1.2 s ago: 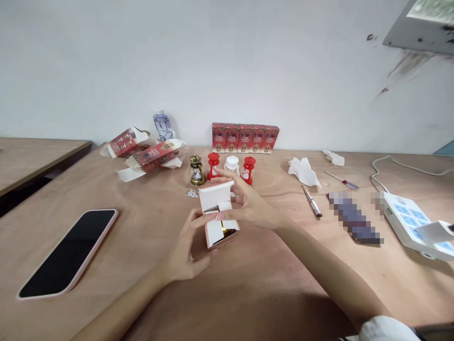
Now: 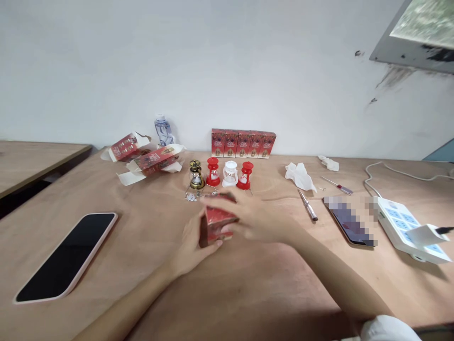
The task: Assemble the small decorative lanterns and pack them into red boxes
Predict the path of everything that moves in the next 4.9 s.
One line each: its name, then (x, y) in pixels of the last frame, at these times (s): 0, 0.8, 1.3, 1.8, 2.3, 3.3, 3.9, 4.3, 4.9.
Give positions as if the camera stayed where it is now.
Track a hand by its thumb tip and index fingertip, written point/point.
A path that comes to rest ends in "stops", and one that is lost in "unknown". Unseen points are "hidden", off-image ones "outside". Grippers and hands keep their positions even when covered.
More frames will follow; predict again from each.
red lantern box: (219, 221) (216, 145) stops
red plastic lantern: (245, 176) (245, 176) (241, 177) (242, 192) (208, 246) (206, 231) (208, 231) (210, 229) (212, 226)
left hand: (217, 239)/(211, 211) (210, 237)/(212, 221) (210, 237)/(212, 220) (216, 241)/(214, 210) (214, 244)/(218, 225) (209, 232)/(208, 216) (212, 233)/(204, 219) (211, 230)/(210, 213) (206, 231)/(207, 215)
right hand: (223, 222)/(202, 197) (218, 143)/(211, 134) (235, 163)/(236, 155) (254, 175)/(247, 176) (244, 202)/(236, 199) (247, 202)/(242, 199) (244, 202)/(244, 202) (225, 234)/(223, 234) (230, 224)/(220, 226)

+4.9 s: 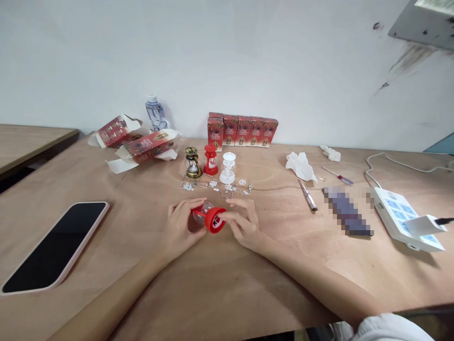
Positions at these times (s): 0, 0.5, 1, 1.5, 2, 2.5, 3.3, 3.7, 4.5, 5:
right hand: (228, 214)/(218, 217) (234, 189)/(230, 187) (250, 186)/(248, 186) (251, 187)/(254, 187) (254, 188)/(251, 188) (254, 189)/(252, 189) (233, 218)/(221, 219) (227, 220)/(217, 222) (231, 224)/(220, 225) (227, 226)/(212, 218)

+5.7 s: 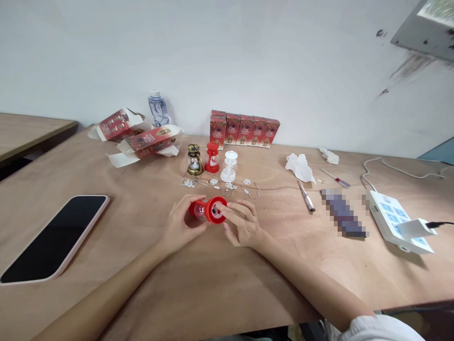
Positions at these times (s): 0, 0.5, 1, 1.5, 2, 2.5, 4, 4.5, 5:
white battery cover: (246, 182) (246, 182) (244, 185) (241, 189) (213, 202) (211, 204) (212, 206) (223, 214) (222, 214)
right hand: (227, 223)/(220, 214) (222, 220)/(213, 209) (247, 182)/(244, 181) (243, 191)/(245, 189) (223, 209)/(215, 208) (221, 210)/(213, 214) (219, 221)/(213, 210) (224, 224)/(219, 218) (228, 220)/(218, 219)

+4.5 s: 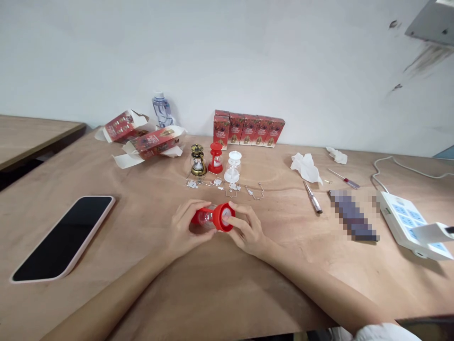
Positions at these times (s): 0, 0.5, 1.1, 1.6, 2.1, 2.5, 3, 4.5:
right hand: (228, 225)/(223, 220) (232, 222)/(221, 221) (231, 223)/(220, 222) (228, 228)/(230, 209) (257, 192)/(247, 188) (254, 197)/(246, 195) (252, 194)/(248, 196) (256, 192)/(250, 188)

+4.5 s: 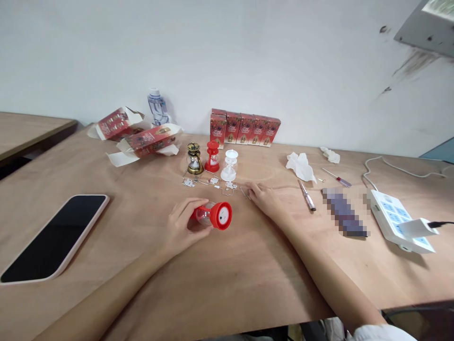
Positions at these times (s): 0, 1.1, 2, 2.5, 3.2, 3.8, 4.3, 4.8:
right hand: (252, 190)/(247, 187) (238, 225)/(231, 230) (236, 229)/(231, 237) (240, 230)/(234, 236) (238, 231)/(232, 238) (239, 232)/(230, 238) (223, 234)/(219, 223) (227, 231)/(224, 230)

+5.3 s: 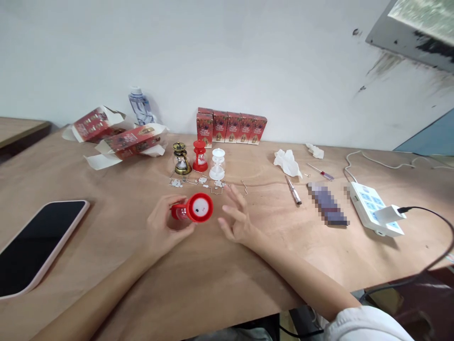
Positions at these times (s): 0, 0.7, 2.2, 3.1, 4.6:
red plastic lantern: (193, 208) (177, 200) (198, 211) (196, 215) (198, 218)
wire lantern handle: (241, 186) hidden (219, 214) (217, 217) (220, 220)
left hand: (194, 216)/(187, 198) (172, 192)/(176, 192) (191, 206)/(199, 204) (190, 205)/(201, 203) (196, 209)/(200, 208)
right hand: (219, 217)/(216, 207) (241, 192)/(233, 188) (231, 205)/(223, 203) (227, 212)/(218, 204) (228, 216)/(222, 213)

